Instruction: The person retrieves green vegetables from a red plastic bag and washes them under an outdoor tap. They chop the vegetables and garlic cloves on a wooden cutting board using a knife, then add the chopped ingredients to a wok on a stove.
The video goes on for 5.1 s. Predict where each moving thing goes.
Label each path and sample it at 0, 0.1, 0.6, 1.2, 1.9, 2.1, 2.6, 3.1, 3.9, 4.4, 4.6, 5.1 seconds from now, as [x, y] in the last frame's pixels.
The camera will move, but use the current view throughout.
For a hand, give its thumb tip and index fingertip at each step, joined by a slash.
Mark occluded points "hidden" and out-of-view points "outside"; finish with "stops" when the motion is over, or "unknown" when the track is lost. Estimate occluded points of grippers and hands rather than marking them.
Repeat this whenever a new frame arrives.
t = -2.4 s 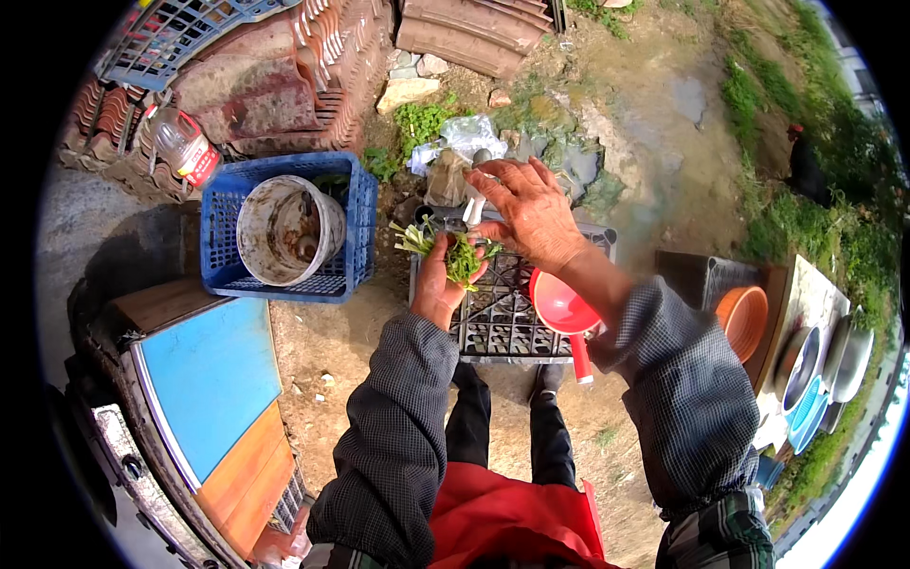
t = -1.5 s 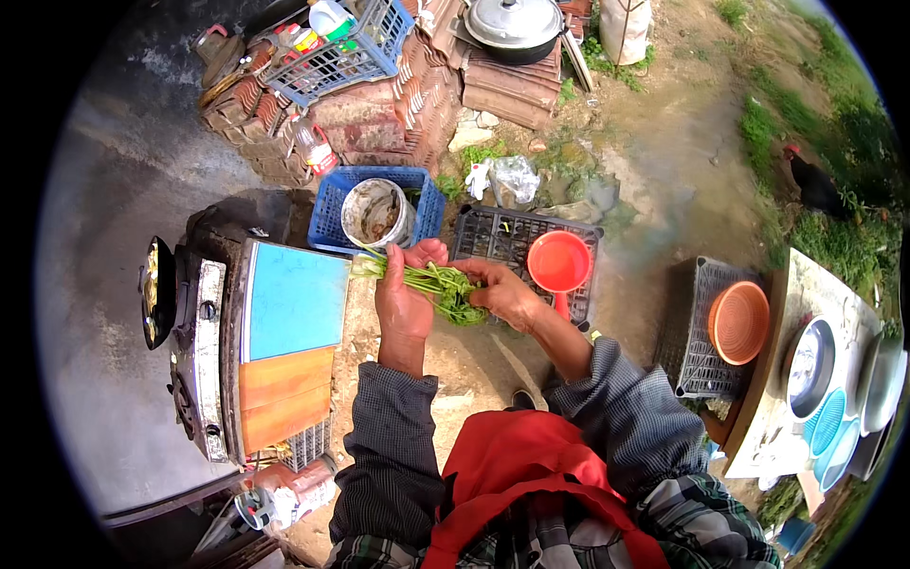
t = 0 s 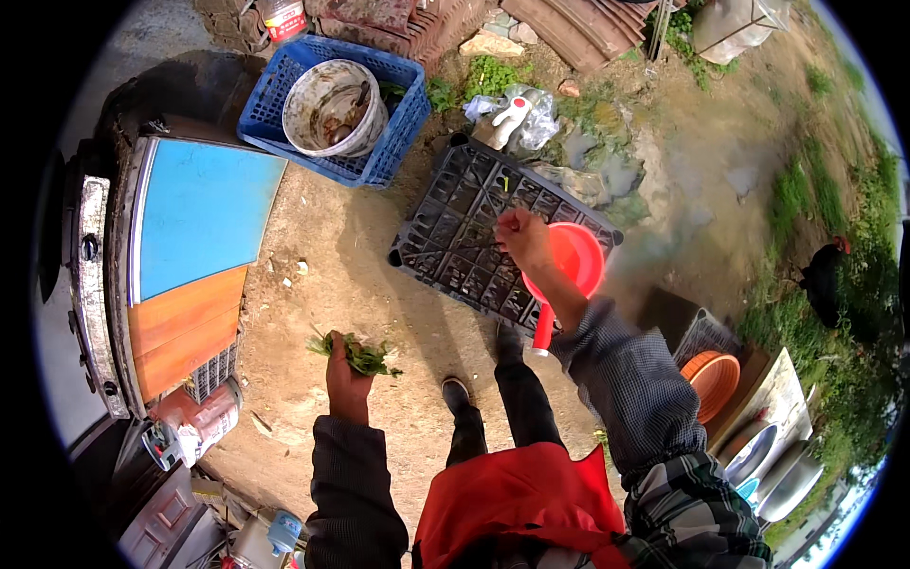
bunch of green vegetables: [358, 356] [354, 357] [380, 372] [366, 350] [397, 481] [481, 512] [622, 502] [607, 463] [526, 519] [415, 526] [395, 530] [450, 526]
left hand: [327, 333]/[339, 337] [326, 340]/[338, 343] [352, 355]/[364, 357] [352, 334]/[368, 332] [408, 455]/[437, 451] [494, 507]/[502, 498] [645, 487]/[603, 487] [614, 453]/[583, 473] [542, 518]/[524, 518] [426, 517]/[423, 529] [404, 522]/[402, 536] [460, 519]/[448, 533]
right hand: [498, 228]/[499, 222] [514, 199]/[518, 192] [513, 186]/[516, 176] [394, 355]/[392, 346] [435, 515]/[447, 500] [477, 534]/[480, 521] [647, 542]/[648, 534] [656, 503]/[662, 502] [664, 474]/[664, 475] [660, 495]/[661, 491] stops

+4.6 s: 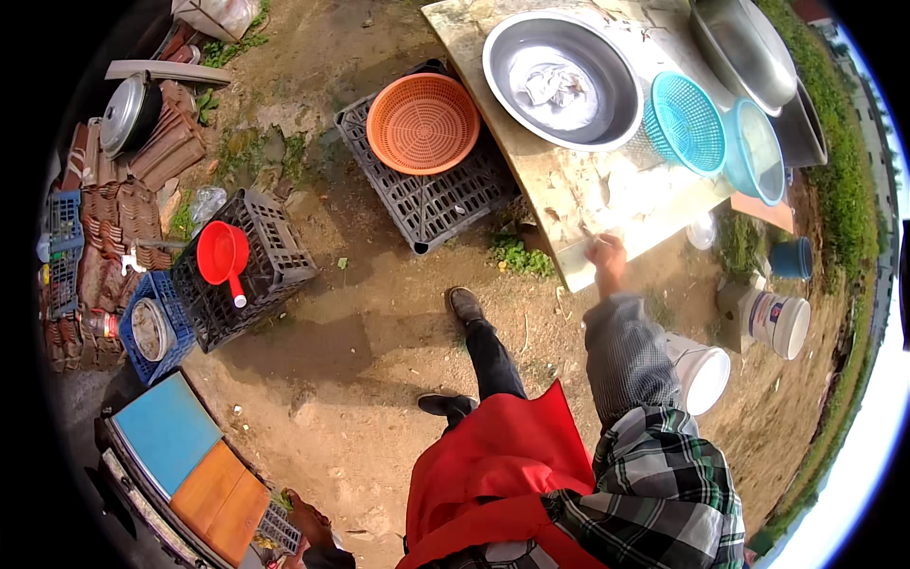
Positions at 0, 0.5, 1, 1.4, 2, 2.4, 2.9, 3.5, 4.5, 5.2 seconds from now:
bunch of green vegetables: [283, 501] [272, 464] [296, 484] [361, 549] outside outside outside outside outside outside
left hand: [287, 491]/[302, 508] [281, 455]/[293, 476] [300, 473]/[309, 483] [362, 543]/[375, 550] outside outside outside outside outside outside
right hand: [599, 242]/[600, 235] [588, 245]/[596, 241] [560, 218]/[564, 208] [518, 226]/[519, 230] outside outside outside outside outside outside

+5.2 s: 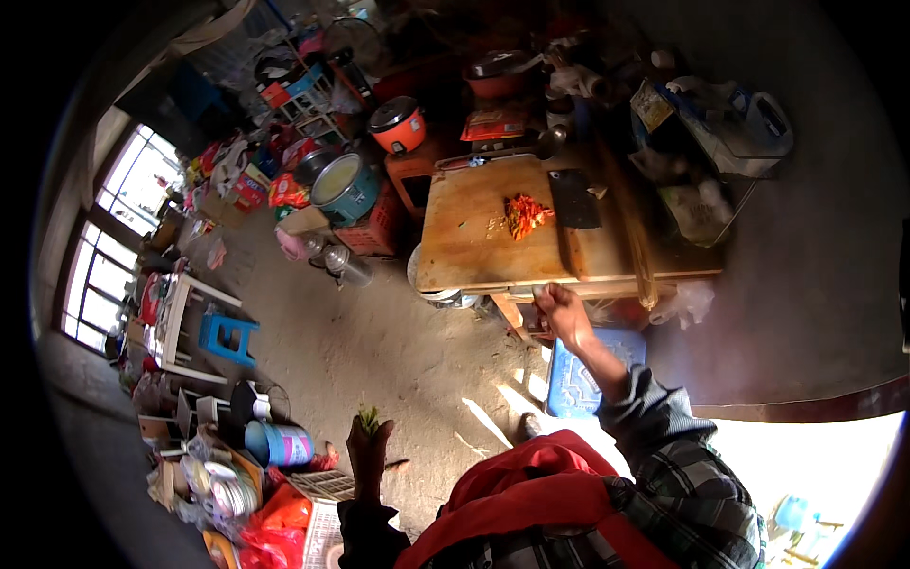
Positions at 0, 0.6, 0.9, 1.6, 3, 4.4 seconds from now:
bunch of green vegetables: [368, 420] [446, 231] [466, 217] [470, 201] [483, 194] [494, 205]
cleaver with wooden handle: [573, 202] [573, 202] [573, 202] [582, 211] [496, 243] [513, 190]
left hand: [386, 425]/[371, 422] [449, 238]/[437, 231] [466, 225]/[455, 215] [475, 213]/[462, 196] [474, 202]/[478, 188] [480, 207]/[485, 202]
right hand: [535, 290]/[538, 306] [535, 191]/[545, 186] [536, 189]/[538, 183] [578, 255]/[584, 240] [493, 278]/[498, 280] [501, 226]/[515, 214]

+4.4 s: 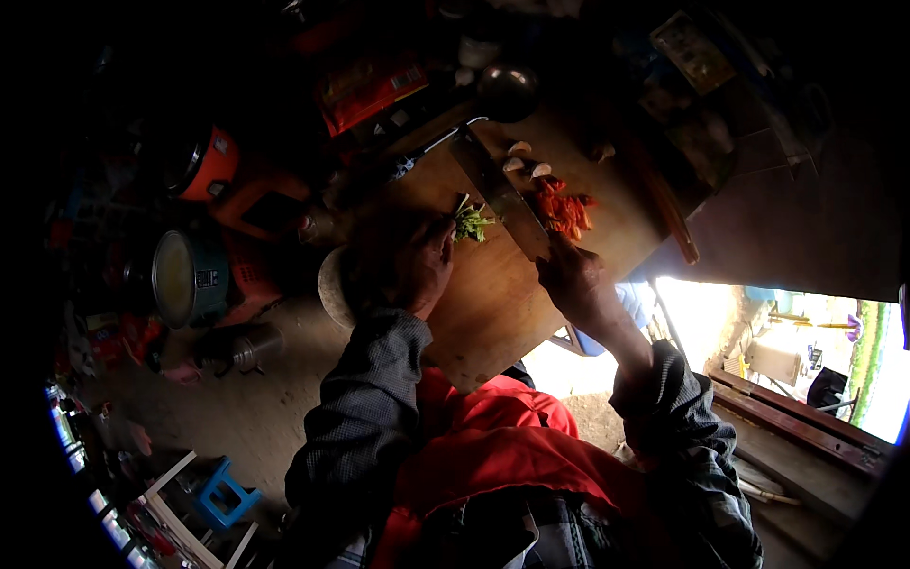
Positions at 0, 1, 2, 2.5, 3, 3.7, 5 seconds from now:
cleaver with wooden handle: [500, 195] [489, 204] [471, 223] [467, 228] [462, 233] [464, 231] [463, 256]
left hand: [449, 236]/[452, 225] [452, 249]/[457, 238] [451, 253]/[455, 246] [449, 255]/[454, 245] [448, 253]/[453, 244] [442, 271]/[447, 258] [433, 264]/[438, 258]
right hand: [541, 269]/[544, 239] [540, 264]/[543, 247] [524, 277]/[526, 265] [524, 282]/[523, 266] [530, 277]/[523, 268] [518, 278]/[516, 266] [527, 295]/[520, 280]

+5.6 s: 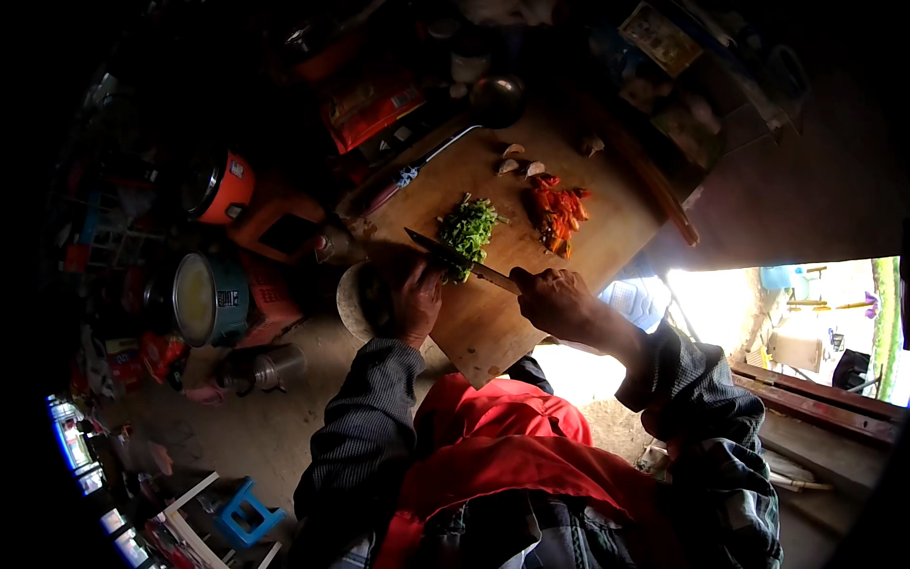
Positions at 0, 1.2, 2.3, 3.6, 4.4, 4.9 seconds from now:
cleaver with wooden handle: [458, 259] [462, 257] [461, 256] [501, 238] [603, 264] [564, 306]
garlic clove: [508, 165] [508, 165] [508, 165] [508, 165] [505, 161] [511, 303]
left hand: [436, 276]/[442, 266] [427, 273]/[428, 258] [376, 256]/[376, 249] [455, 244]/[454, 232] [486, 172]/[496, 164] [498, 297]/[494, 283]
right hand: [527, 295]/[520, 283] [526, 299]/[523, 286] [516, 305]/[516, 290] [530, 304]/[532, 294] [597, 384]/[616, 334] [585, 390]/[592, 355]

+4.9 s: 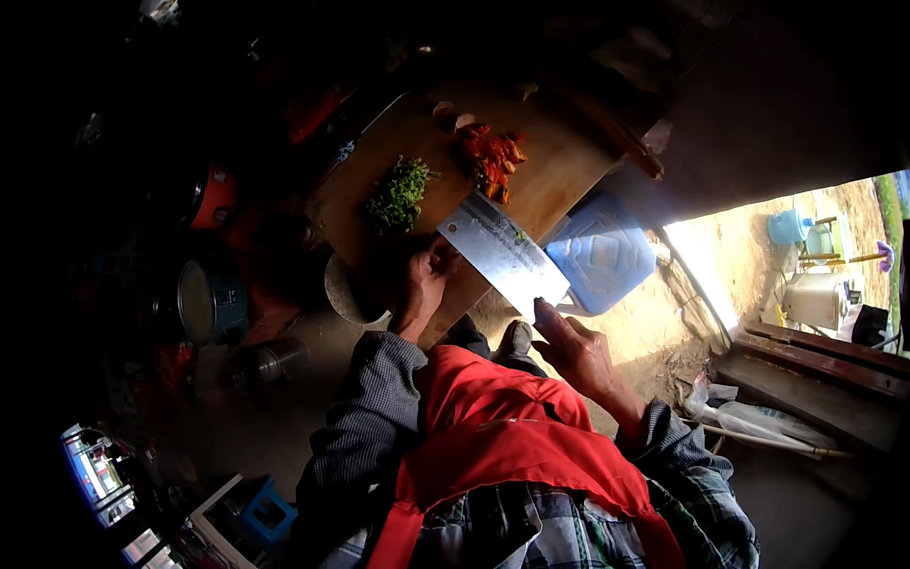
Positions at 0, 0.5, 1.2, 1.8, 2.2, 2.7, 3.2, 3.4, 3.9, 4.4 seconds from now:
cleaver with wooden handle: [503, 253] [479, 261] [556, 250] [515, 262] [474, 257] [523, 236] [532, 249] [482, 273] [445, 283] [456, 278]
garlic clove: [442, 107] [442, 107] [442, 107] [442, 107] [442, 107] [442, 107] [406, 178] [409, 275] hidden hidden
garlic clove: [464, 121] [464, 121] [464, 121] [453, 262] stops
left hand: [444, 256]/[438, 242] [377, 275]/[373, 262] [452, 125]/[458, 118] [434, 248]/[429, 228] [376, 276]/[369, 261] [424, 148]/[423, 127] [416, 187]/[416, 178] [414, 273]/[408, 256] [365, 319]/[359, 310] [388, 296]/[382, 280]
right hand: [541, 345]/[540, 304] [537, 325]/[526, 289] [565, 354]/[572, 318] [552, 348]/[550, 309] [526, 323]/[514, 288] [555, 336]/[559, 297] [553, 351]/[558, 312] [534, 356]/[529, 317] [512, 333]/[490, 305] [522, 332]/[501, 305]

